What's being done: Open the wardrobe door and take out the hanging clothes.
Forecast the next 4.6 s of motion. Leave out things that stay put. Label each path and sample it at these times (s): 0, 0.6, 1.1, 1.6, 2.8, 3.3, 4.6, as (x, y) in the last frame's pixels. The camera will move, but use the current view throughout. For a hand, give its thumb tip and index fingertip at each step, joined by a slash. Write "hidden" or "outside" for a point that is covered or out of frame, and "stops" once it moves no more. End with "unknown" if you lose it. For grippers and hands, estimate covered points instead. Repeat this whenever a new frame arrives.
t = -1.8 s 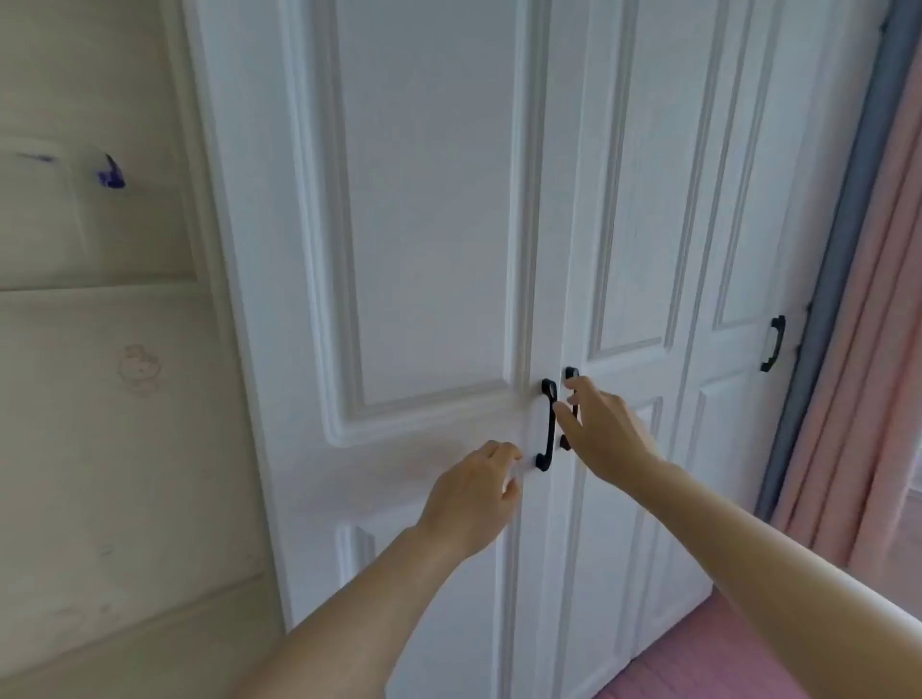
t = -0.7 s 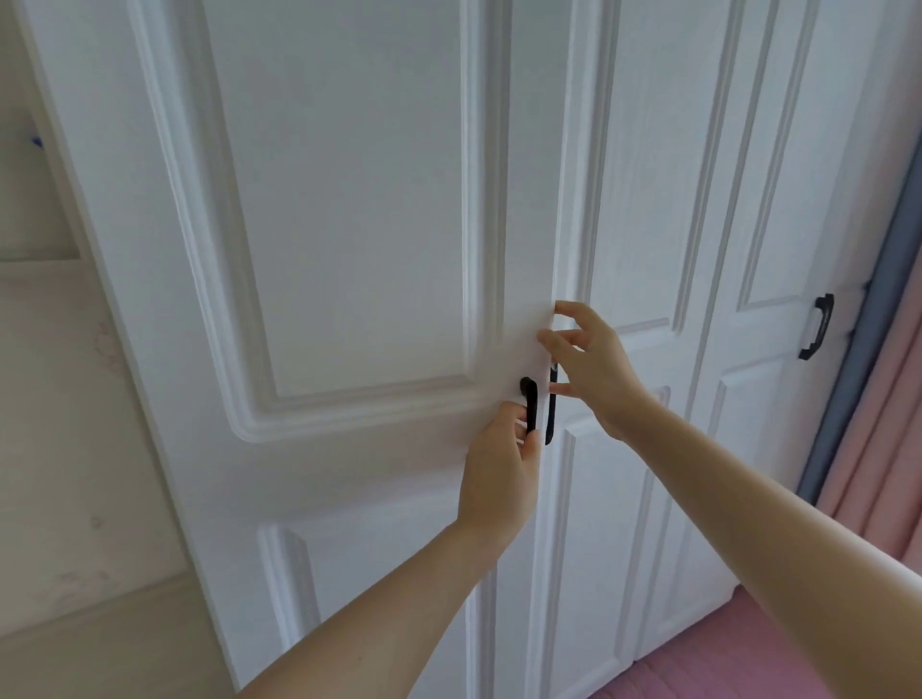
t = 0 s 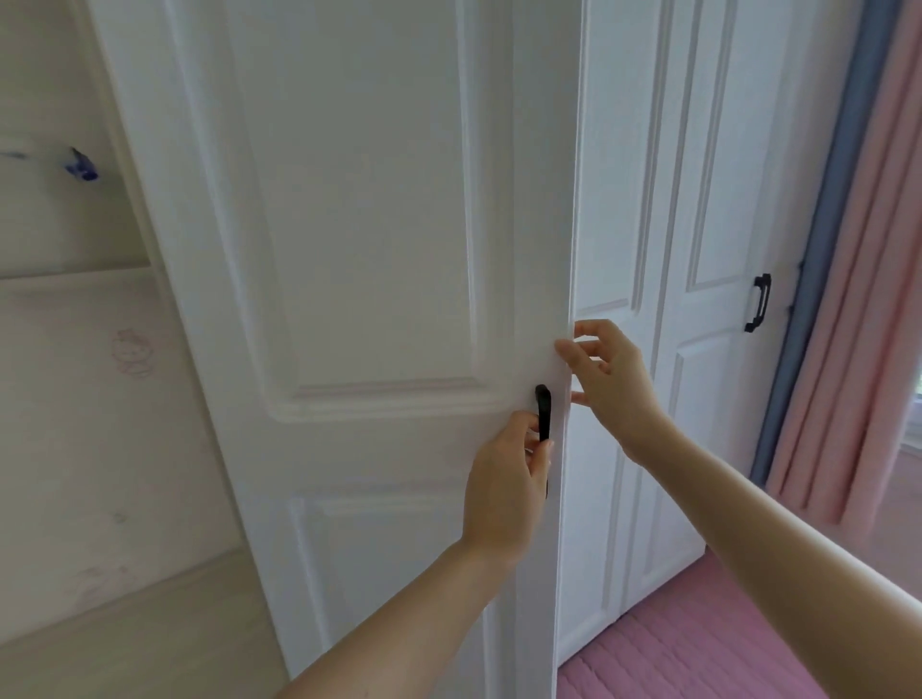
white wardrobe door with black handle: (382, 317) (396, 374) (309, 413) (281, 408) (30, 398) stops
white printed T-shirt on blue hanger: hidden hidden outside outside outside outside (349, 475)
left hand: (548, 438)/(552, 440) (493, 637)/(506, 644) outside outside outside (402, 462)/(402, 440) (335, 379)/(344, 383)
right hand: (560, 338)/(563, 332) (544, 495)/(566, 463) outside outside (503, 681)/(473, 588) (477, 473)/(464, 436) (347, 377)/(367, 366)

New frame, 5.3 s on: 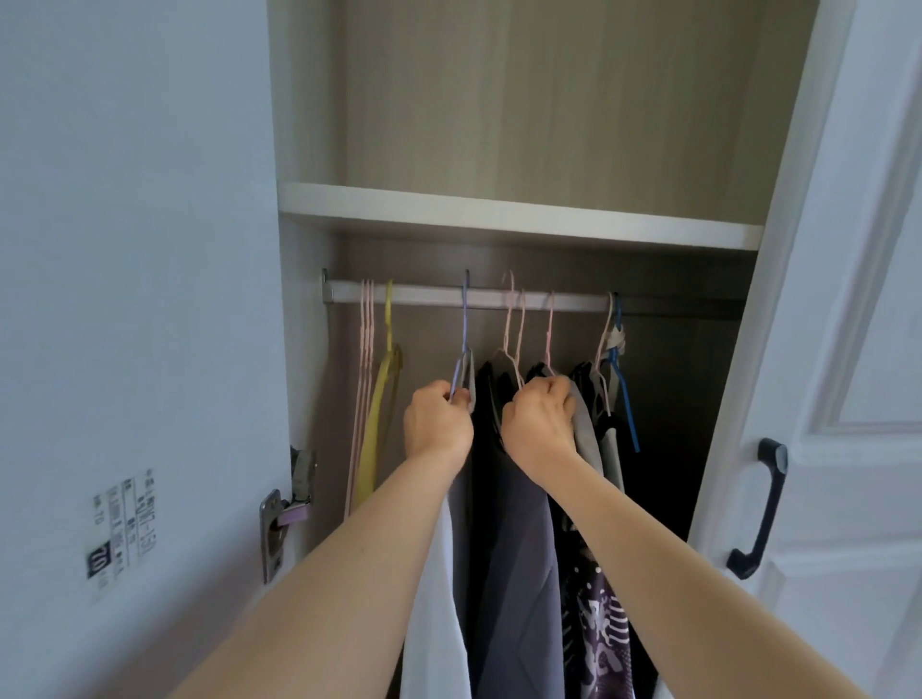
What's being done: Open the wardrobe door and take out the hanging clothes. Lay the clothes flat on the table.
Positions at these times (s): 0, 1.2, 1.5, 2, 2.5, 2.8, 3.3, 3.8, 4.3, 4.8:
left hand: (458, 390)/(463, 408) (451, 611)/(453, 616) outside unknown
right hand: (516, 401)/(533, 391) outside/(589, 618) outside unknown

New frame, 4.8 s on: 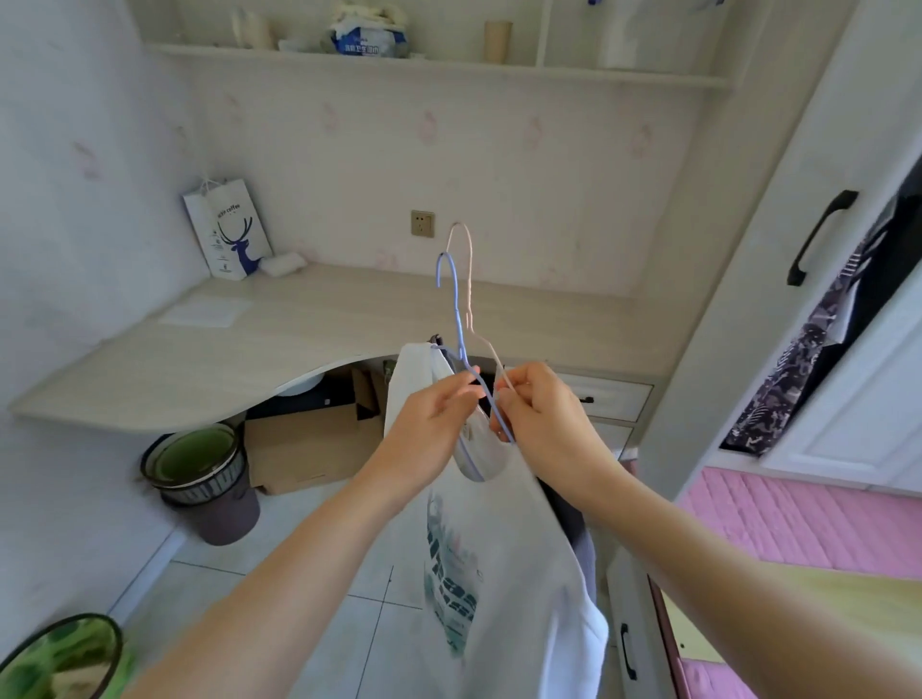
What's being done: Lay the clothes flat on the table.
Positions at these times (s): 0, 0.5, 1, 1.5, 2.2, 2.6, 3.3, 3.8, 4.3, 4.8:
white printed T-shirt on blue hanger: (497, 555) (466, 475) (471, 391) (465, 347) (415, 348) (315, 346) (187, 313) (188, 280) (220, 277) (233, 315)
dark gray shirt on pink hanger: (569, 526) (533, 440) (534, 338) hidden hidden hidden hidden hidden hidden hidden
left hand: (477, 384)/(492, 372) (431, 313)/(442, 316) (436, 258)/(442, 259) (429, 222)/(424, 220) (355, 224)/(348, 233) (245, 202)/(229, 225) (86, 166)/(82, 185) (102, 157)/(103, 166) (145, 169)/(146, 177) (176, 229)/(169, 231)
right hand: (508, 388)/(497, 394) (469, 334)/(467, 361) (461, 273)/(472, 282) (481, 247)/(486, 253) (435, 217)/(437, 219) (357, 218)/(363, 215) (224, 178)/(234, 187) (213, 156)/(221, 164) (230, 165)/(238, 173) (243, 222)/(252, 227)

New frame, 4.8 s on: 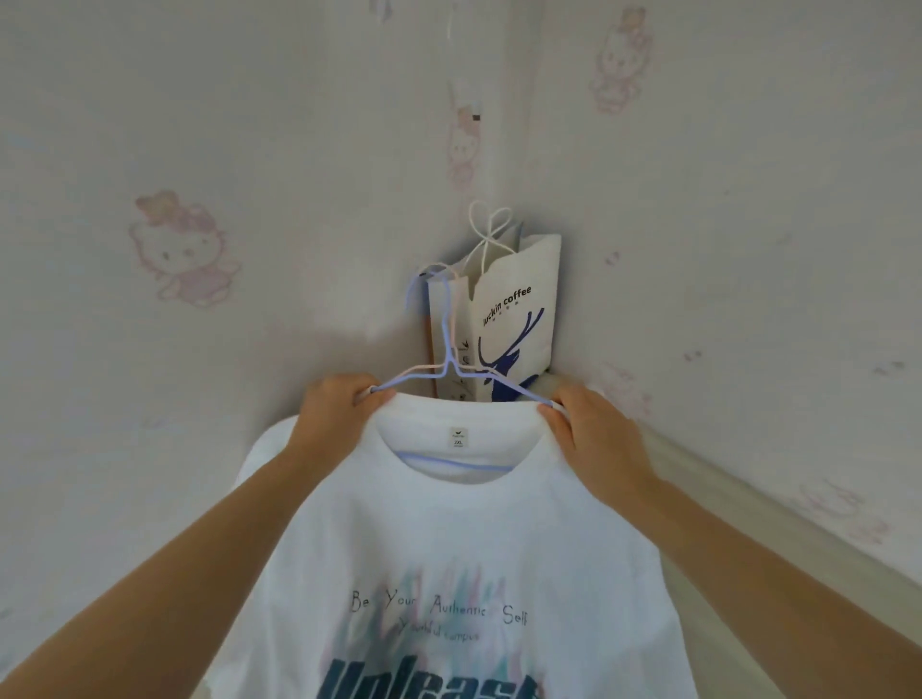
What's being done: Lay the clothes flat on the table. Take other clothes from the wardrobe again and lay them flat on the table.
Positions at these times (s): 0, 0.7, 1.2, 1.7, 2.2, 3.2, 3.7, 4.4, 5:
white printed T-shirt on blue hanger: (447, 613) (447, 626) (450, 656) (448, 675) outside outside outside hidden hidden
left hand: (387, 392)/(369, 413) (394, 439)/(389, 449) (397, 453)/(393, 450) (388, 462)/(386, 447) (410, 697)/(412, 655) unknown
right hand: (546, 405)/(560, 413) (519, 446)/(530, 444) (524, 466)/(527, 450) (528, 488)/(534, 457) outside/(563, 650) unknown

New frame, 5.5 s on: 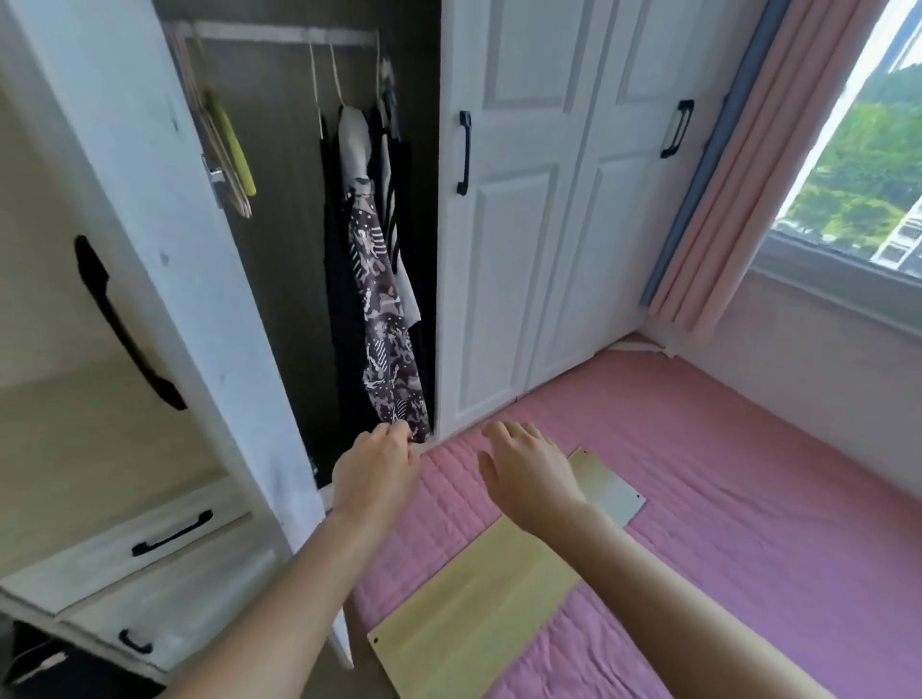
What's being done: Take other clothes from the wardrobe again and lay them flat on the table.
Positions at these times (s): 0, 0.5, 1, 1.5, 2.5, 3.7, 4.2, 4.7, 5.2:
black top on pink hanger: (346, 317) (346, 317) (346, 317) (346, 317) (325, 271) (369, 318) (404, 378) (428, 442) (442, 529)
purple patterned jacket with gray hood on hanger: (382, 303) (382, 303) (382, 303) (382, 303) (370, 260) (426, 294) (482, 345) (521, 426) (563, 534)
left hand: (405, 442)/(406, 436) (373, 295)/(370, 296) (330, 162)/(323, 166) (331, 162)/(328, 160) (306, 124)/(316, 139) (330, 144)/(339, 157) (390, 181)/(398, 174) (447, 282)/(438, 246) (478, 369)/(469, 365)
right hand: (485, 446)/(489, 440) (455, 299)/(457, 299) (402, 169)/(407, 173) (349, 134)/(365, 138) (349, 135)/(349, 144) (398, 153)/(396, 169) (456, 179)/(458, 196) (504, 257)/(508, 278) (506, 383)/(510, 421)

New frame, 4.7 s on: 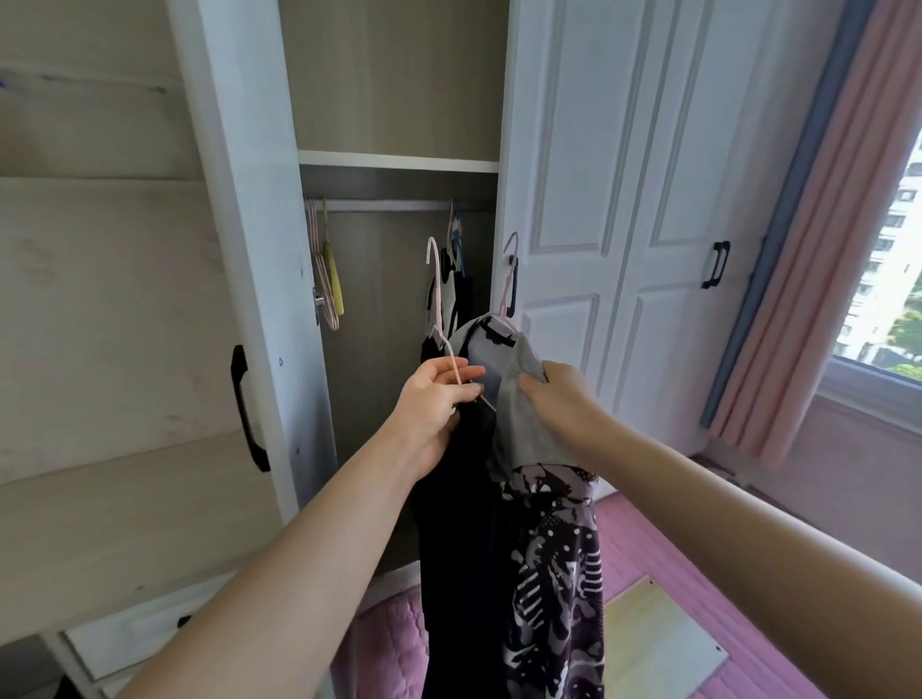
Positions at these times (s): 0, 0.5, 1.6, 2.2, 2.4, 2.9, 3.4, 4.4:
black top on pink hanger: (461, 548) outside outside hidden hidden hidden hidden hidden
purple patterned jacket with gray hood on hanger: (550, 540) (585, 684) outside outside outside outside hidden hidden
left hand: (477, 394)/(473, 365) (491, 468)/(484, 464) outside outside unknown
right hand: (526, 377)/(527, 395) (511, 481)/(510, 514) outside outside outside unknown

